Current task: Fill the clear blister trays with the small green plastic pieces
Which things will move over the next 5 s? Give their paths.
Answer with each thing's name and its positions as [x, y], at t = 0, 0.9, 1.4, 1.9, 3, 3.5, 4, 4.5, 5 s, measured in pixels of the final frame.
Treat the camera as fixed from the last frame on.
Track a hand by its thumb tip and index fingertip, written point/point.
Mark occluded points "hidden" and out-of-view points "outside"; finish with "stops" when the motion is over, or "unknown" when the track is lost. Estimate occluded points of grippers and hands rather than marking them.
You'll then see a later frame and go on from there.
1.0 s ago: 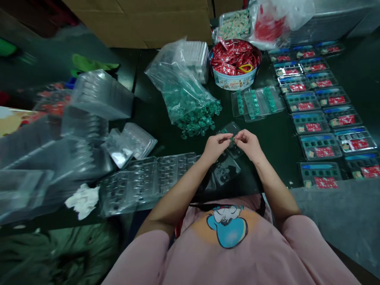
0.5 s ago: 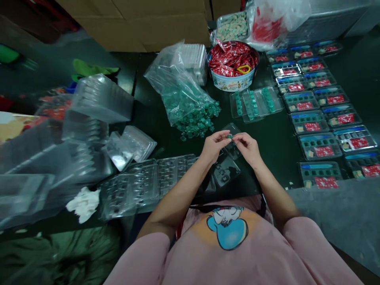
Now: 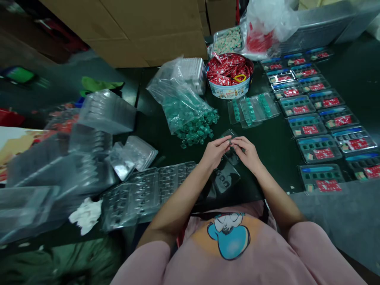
left hand: [231, 142]/[231, 137] [232, 150]/[235, 148] [213, 138]/[218, 135] [232, 148]/[230, 145] [235, 151]/[232, 147] [234, 151]/[234, 148] [236, 153]/[238, 151] [237, 153]/[239, 154] [202, 144]/[206, 140]
right hand: [235, 146]/[229, 142] [244, 142]/[241, 138] [241, 143]/[239, 139] [233, 147]/[231, 144] [236, 149]/[234, 149] [252, 143]/[249, 141] [250, 145]/[248, 145] [247, 147]/[246, 147] [247, 146]/[246, 146]

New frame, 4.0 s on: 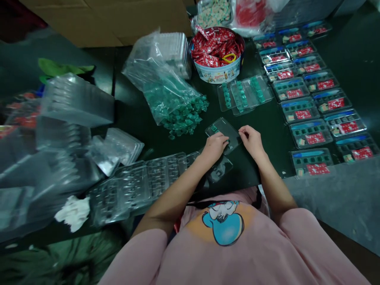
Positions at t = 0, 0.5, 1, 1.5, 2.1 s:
small green plastic piece: hidden hidden hidden [193, 129] [193, 139]
left hand: [228, 143]/[230, 141] [229, 142]/[231, 143] [191, 135]/[196, 130] [195, 132]/[197, 127] [195, 141]/[197, 138]
right hand: [242, 133]/[239, 134] [239, 136]/[237, 136] [239, 135]/[238, 135] [221, 137]/[218, 136] [214, 140]/[212, 140]

